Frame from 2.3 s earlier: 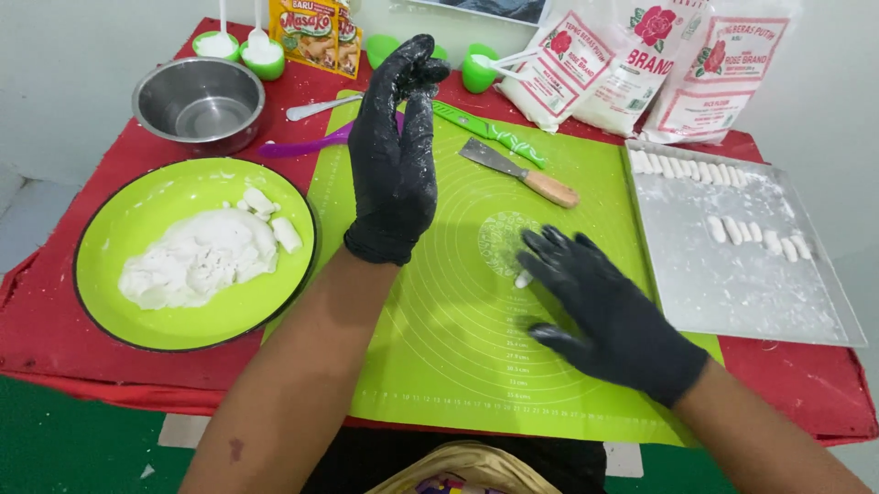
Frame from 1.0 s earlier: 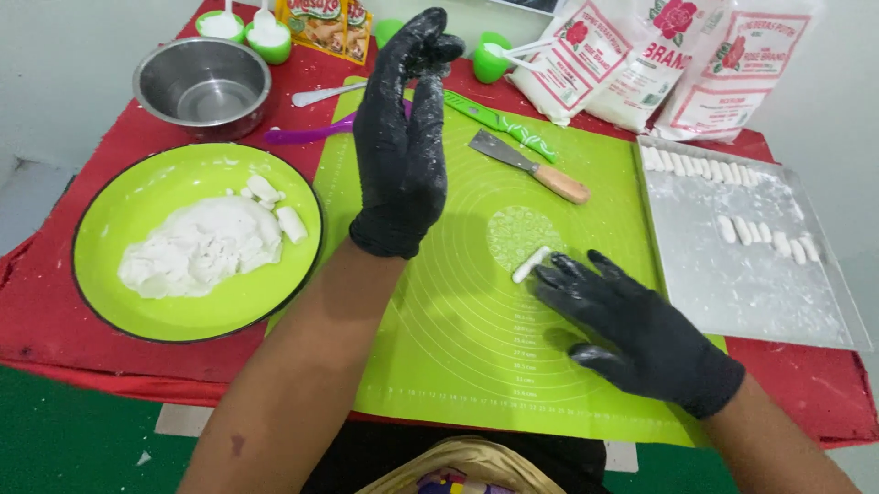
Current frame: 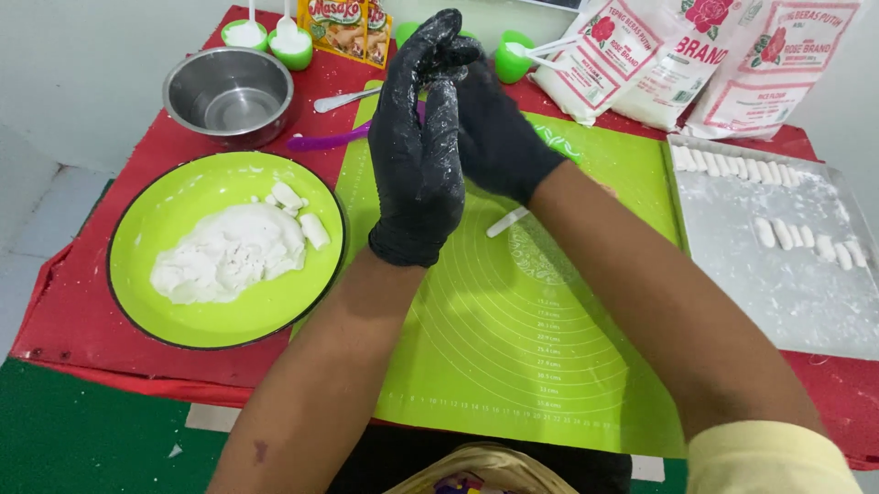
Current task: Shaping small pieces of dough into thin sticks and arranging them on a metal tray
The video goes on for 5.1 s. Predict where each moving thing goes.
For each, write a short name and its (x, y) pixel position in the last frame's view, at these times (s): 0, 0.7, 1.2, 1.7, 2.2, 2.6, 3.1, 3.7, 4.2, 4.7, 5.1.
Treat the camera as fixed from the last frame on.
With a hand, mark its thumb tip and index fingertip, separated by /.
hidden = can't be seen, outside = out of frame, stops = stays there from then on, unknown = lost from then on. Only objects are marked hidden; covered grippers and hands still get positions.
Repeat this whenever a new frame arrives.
thin white dough stick: (507, 222) (547, 267) (517, 239) (491, 215) (536, 260) (522, 274) (486, 228) (513, 252) (536, 274) (488, 243) (508, 230)
left hand: (439, 84)/(446, 29) (442, 87)/(452, 33) (436, 84)/(443, 28) (431, 86)/(430, 22) (435, 83)/(445, 27) (438, 84)/(448, 28) (419, 81)/(428, 28) (437, 85)/(448, 28) (444, 87)/(454, 30) (425, 78)/(431, 21) (430, 81)/(437, 19)
right hand: (424, 102)/(412, 87) (593, 351)/(576, 289) (459, 249)/(444, 180) (452, 127)/(438, 76) (585, 368)/(549, 298) (521, 323)/(508, 239) (414, 183)/(394, 139) (529, 330)/(496, 253) (555, 341)/(554, 258) (405, 201)/(402, 121) (495, 151)/(493, 111)

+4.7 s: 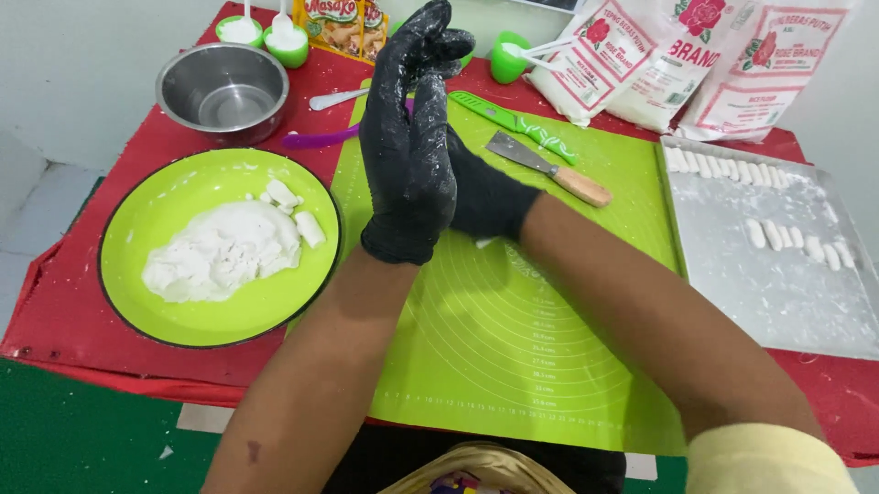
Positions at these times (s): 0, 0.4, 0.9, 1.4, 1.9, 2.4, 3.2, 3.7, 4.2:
metal scraper with wooden handle: (549, 169) (554, 166) (559, 164) (630, 179) (619, 170) (613, 168) (601, 176) (599, 177) (593, 177)
thin white dough stick: (486, 242) (517, 233) stops
left hand: (428, 75)/(435, 17) (433, 78)/(441, 16) (519, 175)/(514, 152) (510, 195)/(500, 179) stops
right hand: (404, 199)/(402, 119) (494, 149)/(493, 110) (573, 191)/(579, 164) (636, 145)/(650, 141) (622, 154)/(629, 153) (610, 156)/(616, 156) (597, 160)/(605, 160) (594, 162)/(602, 162) (588, 162)/(596, 165)

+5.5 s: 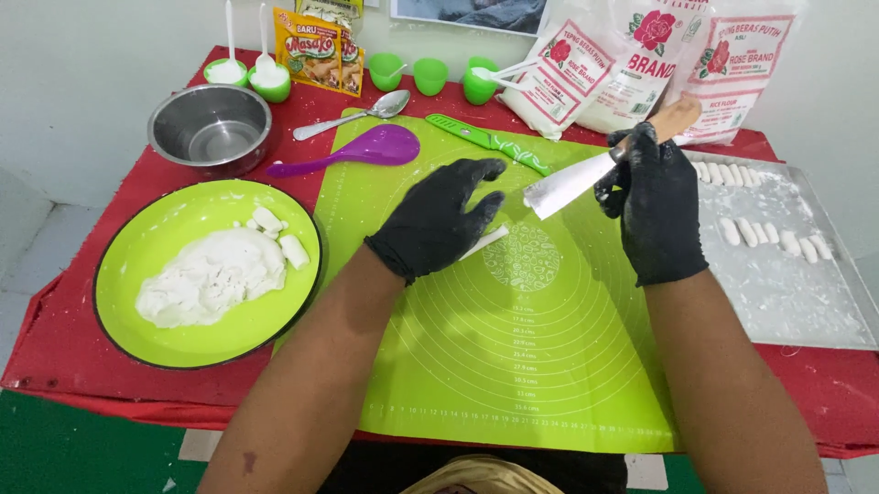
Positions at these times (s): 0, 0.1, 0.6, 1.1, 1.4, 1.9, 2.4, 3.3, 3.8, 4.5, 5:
metal scraper with wooden handle: (613, 156) (610, 159) (628, 147) (634, 140) (595, 164) (504, 211) (498, 211) (482, 213) (518, 203) (627, 156) (622, 156)
left hand: (501, 196)/(503, 167) (514, 194)/(523, 162) (501, 173)/(494, 160) (230, 208)/(223, 181) (292, 166)/(284, 131) (463, 176)/(459, 157) (439, 211)/(443, 194) (440, 207)/(444, 196) (460, 178)/(456, 162) (477, 265)/(455, 245) (409, 215)/(418, 202)
right hand: (641, 130)/(616, 151) (639, 131)/(614, 144) (670, 123)/(629, 124) (676, 121)/(636, 119) (604, 143)/(587, 147) (503, 205)/(514, 205) (496, 204)/(506, 199) (478, 206)/(487, 210) (516, 181)/(517, 199) (654, 126)/(628, 137) (640, 130)/(614, 140)

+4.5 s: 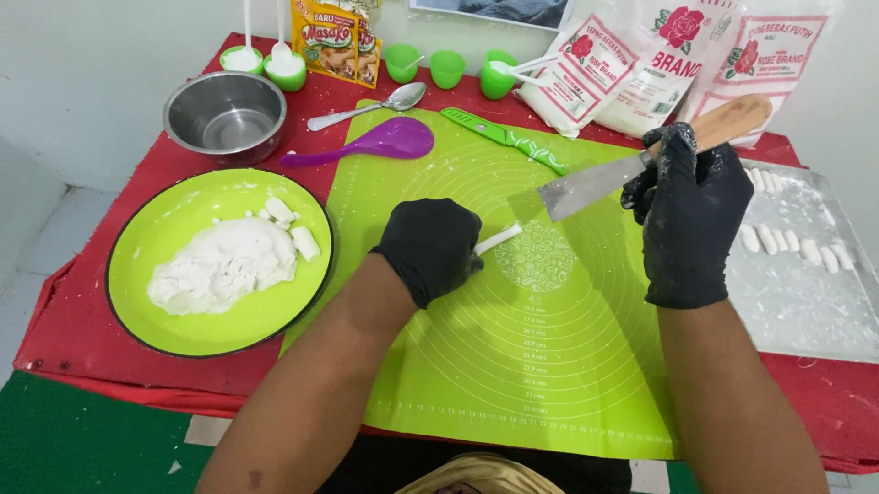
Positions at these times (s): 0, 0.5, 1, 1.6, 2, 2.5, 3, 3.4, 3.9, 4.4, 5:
metal scraper with wooden handle: (650, 158) (645, 158) (615, 169) (577, 185) (546, 194) (540, 195) (537, 196) (521, 191) (522, 192) (525, 191) (560, 178)
left hand: (489, 263)/(468, 242) (425, 211)/(434, 198) (269, 221)/(265, 195) (489, 188)/(481, 186) (466, 197)/(479, 190) (464, 216)/(470, 203) stops
right hand: (680, 127)/(651, 138) (665, 132)/(637, 140) (622, 143)/(611, 153) (575, 165)/(582, 174) (542, 179)/(553, 187) (531, 185)/(544, 180) (534, 186)/(545, 183) (509, 183)/(523, 192) (506, 185)/(526, 190) (510, 182)/(530, 189) (550, 164)/(568, 177)

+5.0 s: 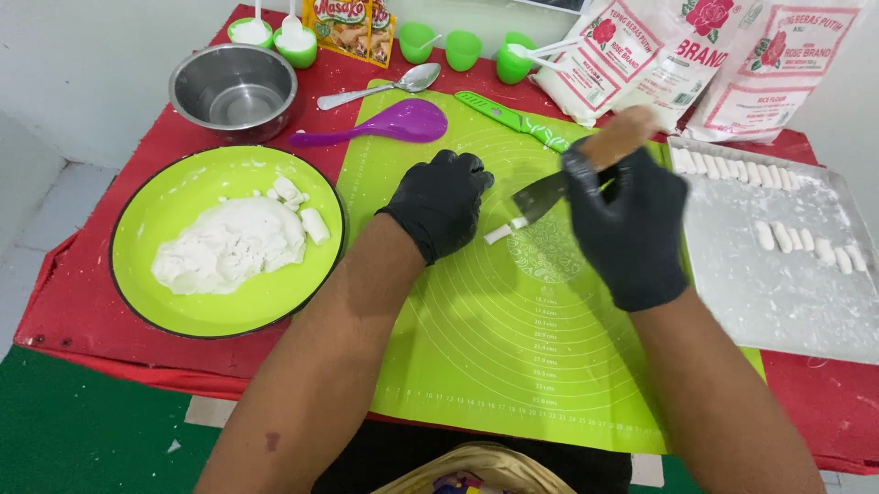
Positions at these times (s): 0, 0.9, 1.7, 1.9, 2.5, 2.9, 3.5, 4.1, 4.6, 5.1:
metal scraper with wooden handle: (582, 166) (661, 168) (582, 182) (579, 181) (572, 174) (572, 173) (572, 174) (572, 178) stops
left hand: (475, 198)/(482, 187) (473, 224)/(491, 196) (478, 252)/(491, 194) (478, 251)/(491, 194) (479, 245)/(488, 196) (478, 246)/(489, 196) (478, 246)/(488, 195) (479, 247)/(489, 195) (484, 242)/(489, 192) (490, 239)/(490, 189)
right hand: (573, 151)/(590, 166) (673, 138)/(688, 154) (597, 157)/(633, 118) (588, 155)/(622, 118) (585, 133)/(614, 100) (588, 132)/(617, 101) (588, 134)/(615, 111) (586, 139)/(605, 119) (586, 137)/(610, 120) (588, 139)/(616, 120)

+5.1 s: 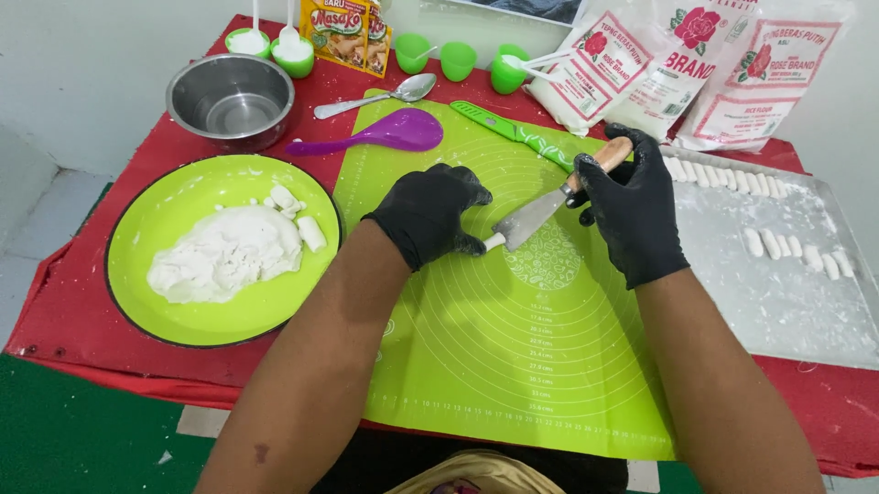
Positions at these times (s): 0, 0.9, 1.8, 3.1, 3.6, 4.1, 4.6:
right hand: (581, 150)/(608, 131) (579, 151)/(604, 133) (579, 158)/(602, 140) (574, 161)/(590, 145) stops

